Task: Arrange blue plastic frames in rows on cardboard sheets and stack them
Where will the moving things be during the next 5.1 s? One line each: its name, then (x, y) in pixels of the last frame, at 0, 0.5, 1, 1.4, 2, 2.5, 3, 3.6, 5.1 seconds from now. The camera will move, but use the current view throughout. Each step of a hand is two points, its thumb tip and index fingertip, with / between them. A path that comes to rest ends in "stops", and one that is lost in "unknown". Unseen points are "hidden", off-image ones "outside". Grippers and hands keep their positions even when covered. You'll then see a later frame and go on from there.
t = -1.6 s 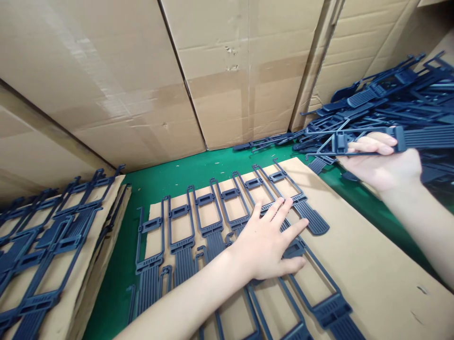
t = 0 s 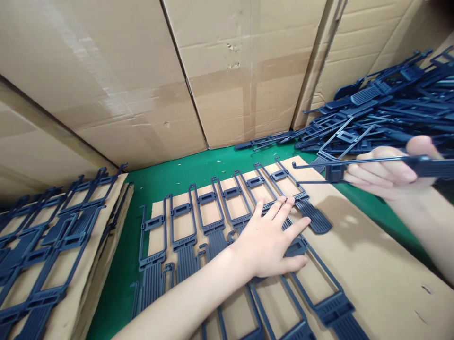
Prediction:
blue plastic frame with ribbed paddle: (389, 169) (386, 220) (383, 276) (371, 273) (365, 272) (361, 270) (360, 270) (359, 268) (348, 260)
left hand: (311, 263)/(309, 220) (311, 261)/(303, 209) (309, 259)/(301, 205) (314, 251)/(300, 201) (302, 241)/(296, 204) (302, 240)/(295, 203) (302, 240)/(290, 204) (302, 240)/(291, 205) unknown

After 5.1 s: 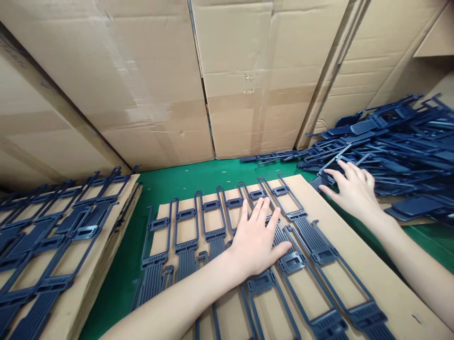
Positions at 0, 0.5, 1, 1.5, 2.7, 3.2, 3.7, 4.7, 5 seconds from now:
blue plastic frame with ribbed paddle: (339, 159) (357, 173) (354, 172) (388, 189) (327, 206) (323, 205) (318, 206) (325, 203) (319, 199)
right hand: (322, 184)/(327, 173) (332, 180)/(342, 177) (343, 179)/(337, 169) (386, 171)/(360, 161) (320, 192)/(324, 197) (316, 192)/(318, 194) (313, 191)/(313, 190) (319, 189)/(318, 189) (314, 185)/(313, 186)

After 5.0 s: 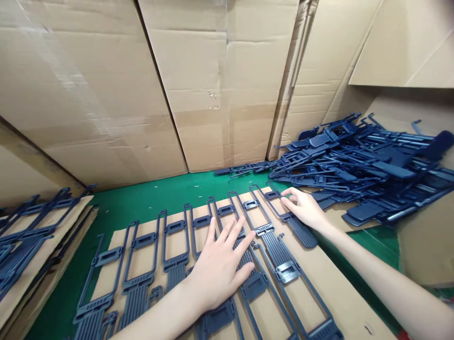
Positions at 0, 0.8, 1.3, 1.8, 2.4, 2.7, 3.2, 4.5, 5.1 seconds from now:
blue plastic frame with ribbed paddle: hidden hidden hidden (313, 184) (316, 186) (314, 185) (329, 163) (303, 229) (296, 226)
right hand: (282, 199)/(283, 198) (288, 201)/(285, 199) (283, 205)/(280, 206) (312, 186)/(310, 181) (315, 189)/(312, 187) (314, 184)/(313, 184) (335, 178)/(337, 176) (293, 225)/(284, 216) (291, 224)/(280, 216)

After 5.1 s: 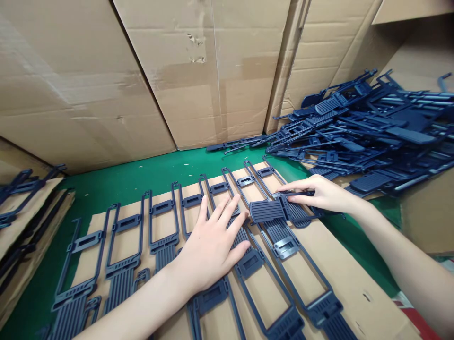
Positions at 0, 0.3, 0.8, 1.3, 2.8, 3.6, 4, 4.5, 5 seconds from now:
blue plastic frame with ribbed paddle: (294, 201) (295, 202) (382, 149) (382, 216) (300, 225) (308, 200) (313, 200) (320, 201) hidden
right hand: (288, 200)/(276, 192) (289, 198)/(279, 189) (353, 158)/(329, 168) (363, 185)/(335, 192) (312, 235)/(321, 242) (296, 223)/(295, 211) (301, 222)/(299, 209) (308, 222)/(308, 206) unknown

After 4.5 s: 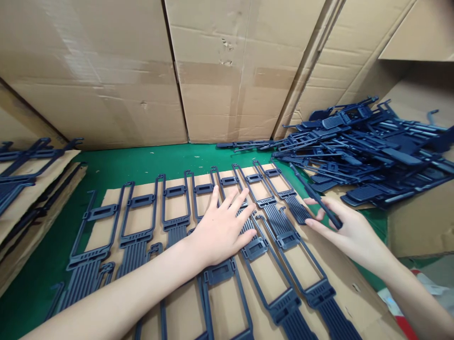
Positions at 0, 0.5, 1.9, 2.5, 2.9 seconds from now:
blue plastic frame with ribbed paddle: (321, 201) hidden (333, 264) (332, 256) (332, 256)

